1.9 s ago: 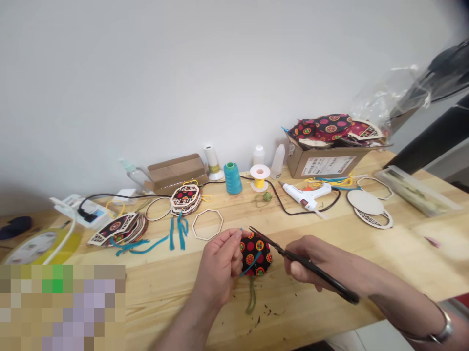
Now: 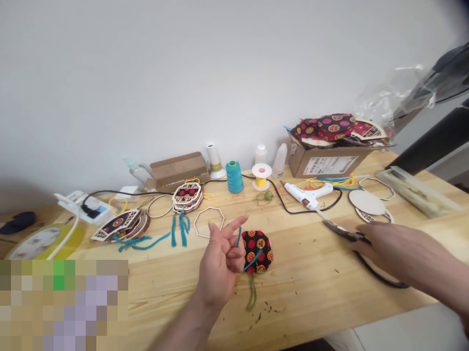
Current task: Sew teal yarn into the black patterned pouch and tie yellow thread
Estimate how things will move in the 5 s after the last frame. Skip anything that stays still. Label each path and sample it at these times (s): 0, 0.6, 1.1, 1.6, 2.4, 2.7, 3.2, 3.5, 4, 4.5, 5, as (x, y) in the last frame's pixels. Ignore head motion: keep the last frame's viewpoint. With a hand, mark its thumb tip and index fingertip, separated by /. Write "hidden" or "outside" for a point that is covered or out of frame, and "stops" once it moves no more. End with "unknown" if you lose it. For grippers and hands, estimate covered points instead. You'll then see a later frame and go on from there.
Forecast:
teal yarn strand: (240, 246) (248, 243) (251, 255) (253, 257) (228, 243) (229, 242) (231, 247) (229, 248) (237, 256) (233, 222) (232, 222)
left hand: (213, 221)/(245, 217) (220, 224)/(249, 218) (241, 228)/(248, 230) (250, 233)/(252, 239) (229, 224)/(228, 227) (226, 222)/(228, 227) (229, 224)/(230, 231) (227, 222)/(229, 227) (234, 224)/(237, 230) (236, 223)/(239, 227) (236, 221)/(236, 224)
right hand: (349, 236)/(361, 248) (240, 256)/(241, 253) (249, 229)/(248, 234) (251, 228)/(251, 233) (247, 222)/(238, 223) (240, 220)/(243, 224) (229, 65)/(234, 70) outside (247, 217)/(248, 223) (245, 244)/(243, 248) (244, 243)/(245, 247)

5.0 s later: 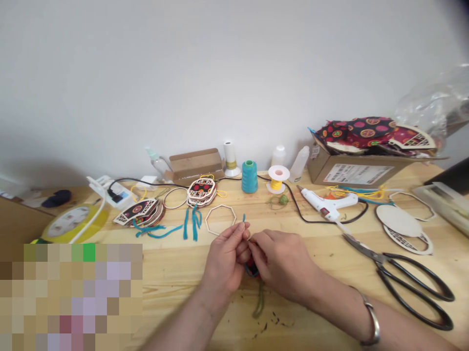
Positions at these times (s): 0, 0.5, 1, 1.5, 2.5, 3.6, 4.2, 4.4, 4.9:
teal yarn strand: (245, 222) (252, 256) (254, 257) (255, 256) (258, 255) (273, 216) (259, 235) (258, 243) (256, 252)
left hand: (249, 223)/(249, 225) (253, 227)/(253, 231) (258, 230)/(257, 234) (258, 230)/(258, 240) (260, 233)/(263, 238) (260, 234)/(266, 242) (264, 235)/(267, 240) (262, 232)/(264, 242) (258, 233)/(262, 239)
right hand: (256, 246)/(256, 250) (258, 224)/(256, 221) (258, 230)/(258, 236) (258, 226)/(260, 230) (258, 225)/(264, 229) (284, 198)/(288, 206) (262, 276)/(261, 287) (263, 294)/(263, 307) (263, 322)/(258, 331)

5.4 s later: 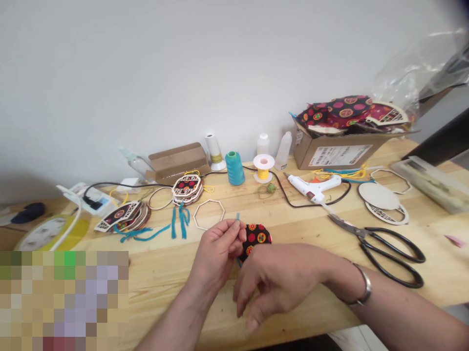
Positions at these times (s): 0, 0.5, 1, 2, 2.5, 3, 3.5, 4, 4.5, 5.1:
black-handled scissors: (373, 241) (373, 241) (373, 241) (373, 241) (372, 241) (340, 243) (288, 245) (280, 240) (278, 239) (342, 244)
teal yarn strand: (240, 248) (239, 269) (239, 272) (235, 274) stops
left hand: (243, 223)/(246, 229) (245, 224)/(245, 235) (248, 227)/(250, 239) (244, 224)/(246, 227) (244, 224)/(246, 227) (243, 224)/(245, 227) (238, 221)/(241, 224) (244, 224)/(246, 228) stops
right hand: (248, 332)/(243, 321) (240, 226)/(238, 227) (240, 222)/(245, 227) (319, 213)/(321, 221) (392, 258)/(378, 249) unknown

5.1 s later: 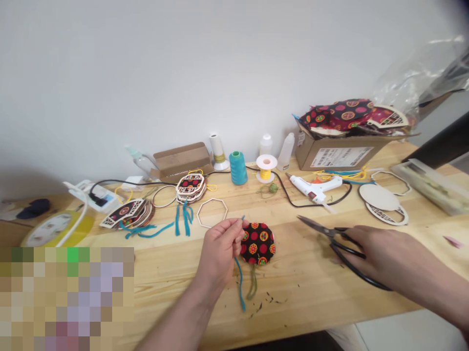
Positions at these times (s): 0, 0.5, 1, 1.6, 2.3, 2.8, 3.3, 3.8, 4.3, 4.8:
black-handled scissors: (343, 243) (376, 240) stops
teal yarn strand: (240, 269) (240, 268) (243, 270) (247, 275) (248, 270) (246, 269) (240, 254) (240, 251) (239, 249) (241, 255)
left hand: (246, 219)/(248, 225) (231, 210)/(250, 223) (227, 210)/(258, 224) (234, 211)/(262, 228) (259, 227)/(261, 236) (255, 226)/(258, 232) (235, 216)/(237, 217) (235, 215)/(234, 215) (235, 215)/(234, 214) (240, 216)/(240, 219)
right hand: (336, 248)/(350, 251) (364, 230)/(369, 232) (253, 230)/(242, 214) (255, 227)/(254, 231) (260, 219)/(258, 226) (263, 211)/(262, 217) (253, 217)/(251, 220) (248, 223)/(246, 226) (245, 208)/(245, 213) (231, 93)/(235, 101)

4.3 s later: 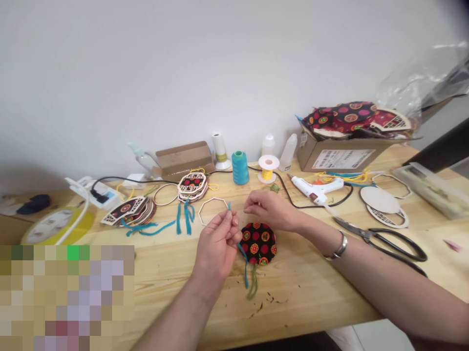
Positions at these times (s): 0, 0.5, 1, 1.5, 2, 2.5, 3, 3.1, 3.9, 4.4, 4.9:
teal yarn strand: (241, 249) (243, 255) (244, 261) (239, 274) (229, 202) (240, 205) (243, 205) (243, 205) (249, 206) (252, 209) (260, 202)
left hand: (238, 215)/(236, 214) (243, 216)/(242, 219) (243, 218)/(246, 222) (231, 213)/(235, 216) (235, 200)/(238, 205) (245, 207)/(246, 210) (245, 210)/(247, 212) (245, 210)/(248, 213) (251, 212)/(253, 221) (254, 212)/(258, 220) (255, 214)/(259, 214)
right hand: (246, 208)/(247, 213) (237, 94)/(241, 102) unknown

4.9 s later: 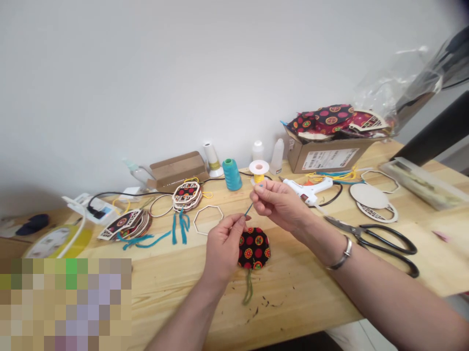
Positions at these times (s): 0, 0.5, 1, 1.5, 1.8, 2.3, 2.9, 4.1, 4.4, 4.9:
black-handled scissors: (368, 238) (368, 238) (368, 238) (368, 238) (368, 238) (368, 238) (368, 238) (338, 242) (276, 228) (283, 235)
teal yarn strand: (249, 208) (249, 200) (241, 218) (240, 223) (239, 232) (239, 245) (238, 258) (239, 265) (238, 263) (237, 259)
left hand: (246, 219)/(250, 219) (229, 213)/(224, 198) (246, 219)/(252, 226) (242, 218)/(244, 219) (239, 218)/(239, 218) (245, 219)/(243, 222) (237, 218)/(236, 219) (243, 217)/(242, 220) (240, 215)/(239, 219) (238, 213)/(238, 215)
right hand: (255, 188)/(258, 198) (266, 178)/(269, 186) (243, 215)/(245, 221) (247, 262)/(245, 271) (246, 278)/(244, 288) (247, 296)/(242, 303) (276, 330)/(272, 327) (325, 252)/(332, 255) (264, 251)/(265, 234) (273, 247)/(295, 244)

